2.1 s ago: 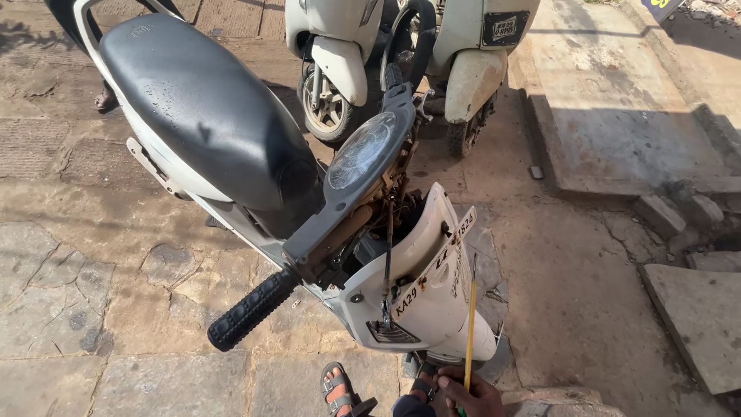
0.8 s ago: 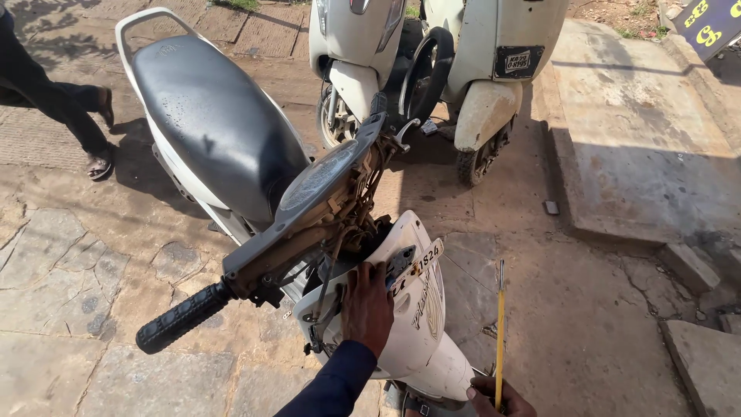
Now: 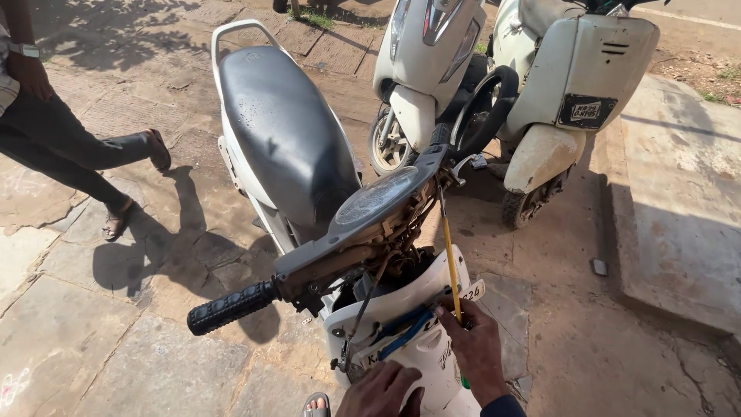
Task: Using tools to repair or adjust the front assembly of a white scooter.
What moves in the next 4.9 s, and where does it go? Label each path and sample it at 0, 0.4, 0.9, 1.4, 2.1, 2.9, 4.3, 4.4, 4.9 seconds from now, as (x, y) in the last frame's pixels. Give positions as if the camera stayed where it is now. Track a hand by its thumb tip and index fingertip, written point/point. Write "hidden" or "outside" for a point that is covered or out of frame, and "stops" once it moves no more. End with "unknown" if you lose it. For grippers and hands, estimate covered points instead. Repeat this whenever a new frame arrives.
yellow screwdriver with green handle: (454, 290) (434, 330) (442, 351) (372, 341) (377, 331) (428, 355) (483, 416) (494, 411) (485, 408)
left hand: (411, 391)/(408, 373) (376, 377)/(388, 381) (318, 363)/(334, 364) (340, 378)/(340, 356) (336, 374)/(342, 356) (333, 364)/(337, 346) (343, 374)/(348, 356) (340, 369)/(347, 356) (338, 345)/(331, 392)
right hand: (438, 312)/(439, 306) (408, 371)/(414, 364) (414, 379)/(421, 392) (361, 358)/(357, 370) (367, 362)/(366, 379) (441, 390)/(442, 375) outside outside/(509, 415) (496, 413)/(501, 408)

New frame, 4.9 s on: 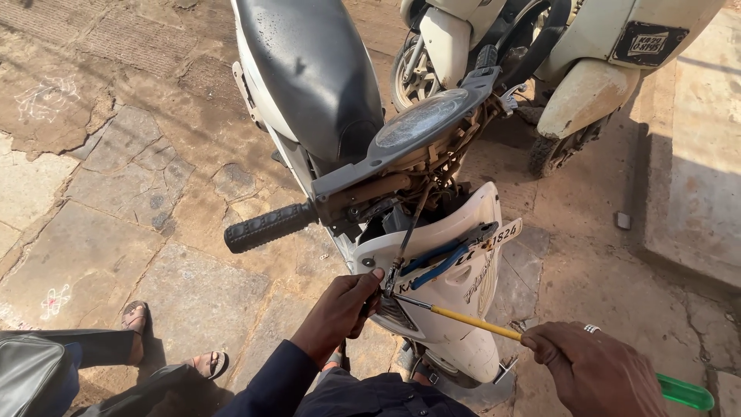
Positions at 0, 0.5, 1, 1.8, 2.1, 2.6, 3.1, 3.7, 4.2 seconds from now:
yellow screwdriver with green handle: (521, 337) (512, 338) (516, 335) (489, 343) (519, 340) (513, 340) (510, 332) (516, 340) (513, 343)
left hand: (377, 267)/(368, 310) (378, 263)/(355, 302) (380, 264)/(356, 301) (376, 269)/(377, 309) (382, 275)/(386, 285) (377, 265)/(380, 280) (372, 287)/(379, 277) (382, 275)/(384, 299) (375, 273)/(374, 291)
right hand: (534, 342)/(536, 338) (520, 349)/(522, 341) (501, 331)/(506, 336) (478, 329)/(489, 367) (476, 334)/(492, 335) (476, 320)/(486, 336) (471, 320)/(480, 339) (460, 316)/(473, 336) (455, 322)/(467, 337)

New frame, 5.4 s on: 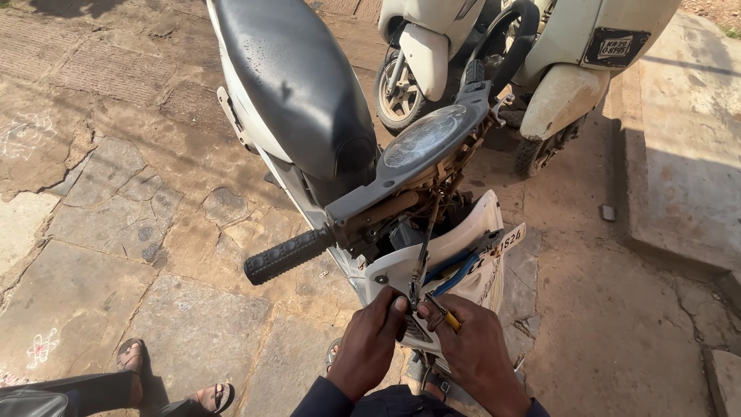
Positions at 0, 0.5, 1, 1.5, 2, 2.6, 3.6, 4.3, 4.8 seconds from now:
yellow screwdriver with green handle: (456, 328) (456, 326) (460, 328) (471, 350) (460, 363) (458, 369) (397, 270) (400, 279) (403, 281)
metal brake lever: (413, 299) (426, 299) (429, 297) (420, 290) stops
left hand: (403, 299)/(403, 310) (405, 297)/(407, 315) (402, 293)/(405, 324) (398, 318)/(394, 355) (374, 307)/(392, 330) (348, 260)/(357, 266) (357, 261)/(369, 263) (357, 261)/(363, 263) (344, 269)/(352, 267)
right hand: (420, 304)/(429, 320) (422, 306)/(430, 324) (419, 312)/(423, 319) (434, 321)/(438, 316) (414, 347)/(419, 337) (433, 324)/(429, 337) (375, 234)/(373, 248) (376, 230)/(393, 257) (378, 241)/(384, 250)

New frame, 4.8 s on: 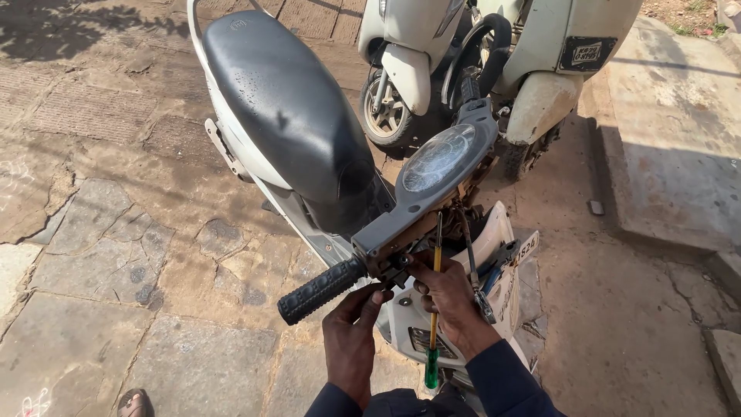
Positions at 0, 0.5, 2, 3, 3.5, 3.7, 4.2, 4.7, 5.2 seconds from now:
yellow screwdriver with green handle: (435, 299) (434, 297) (482, 328) (442, 331) (427, 316) (429, 309) (444, 301) (451, 281) (437, 283)
metal brake lever: (484, 307) (484, 307) (432, 312) (412, 351) (412, 316) (422, 328) (434, 303) (454, 289) (441, 293)
left hand: (379, 294)/(383, 290) (389, 304)/(390, 291) (397, 320)/(401, 304) (414, 315)/(409, 353) (403, 306)/(400, 333) (409, 308)/(414, 324) (411, 294)/(428, 313) (408, 286)/(429, 285) (391, 294)/(410, 289)
right hand: (407, 262)/(411, 270) (415, 252)/(420, 272) (432, 294)/(436, 298) (428, 278)/(421, 301) (422, 268)/(421, 293) (424, 267)/(422, 285) (419, 262)/(419, 271) (421, 266)/(425, 263) (402, 270)/(416, 281)

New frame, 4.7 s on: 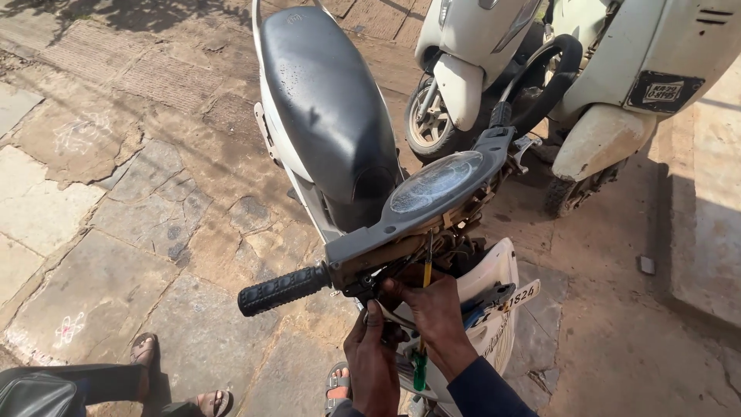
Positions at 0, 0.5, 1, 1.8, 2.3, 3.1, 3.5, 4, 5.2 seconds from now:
yellow screwdriver with green handle: (424, 307) (411, 305) (495, 392) (493, 298) (482, 296) stops
metal brake lever: (395, 317) (379, 314) (388, 363) (402, 333) (400, 330) (395, 328) (382, 325) hidden hidden
left hand: (368, 303)/(392, 306) (347, 306)/(370, 305) (376, 313)/(387, 328) (414, 336)/(414, 325) (412, 325)/(406, 314) (425, 308)/(429, 313) (400, 304)/(392, 299) (412, 296)/(399, 288) (424, 298)/(414, 306)
right hand: (381, 286)/(391, 284) (365, 285)/(381, 299) (530, 332)/(483, 349) (510, 272)/(532, 275) (504, 283)/(518, 282) (369, 339)/(391, 329) (366, 309)/(388, 321) unknown

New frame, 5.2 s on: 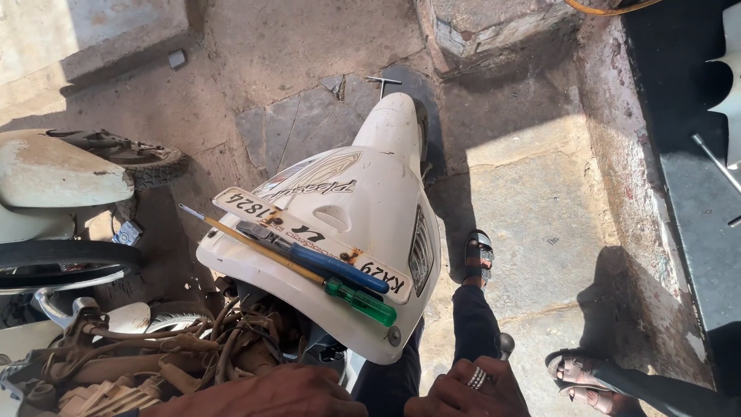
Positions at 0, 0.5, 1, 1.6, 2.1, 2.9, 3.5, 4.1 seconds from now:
metal brake lever: hidden (511, 376) outside outside outside outside outside outside
left hand: outside outside outside outside outside/(356, 407) outside outside outside

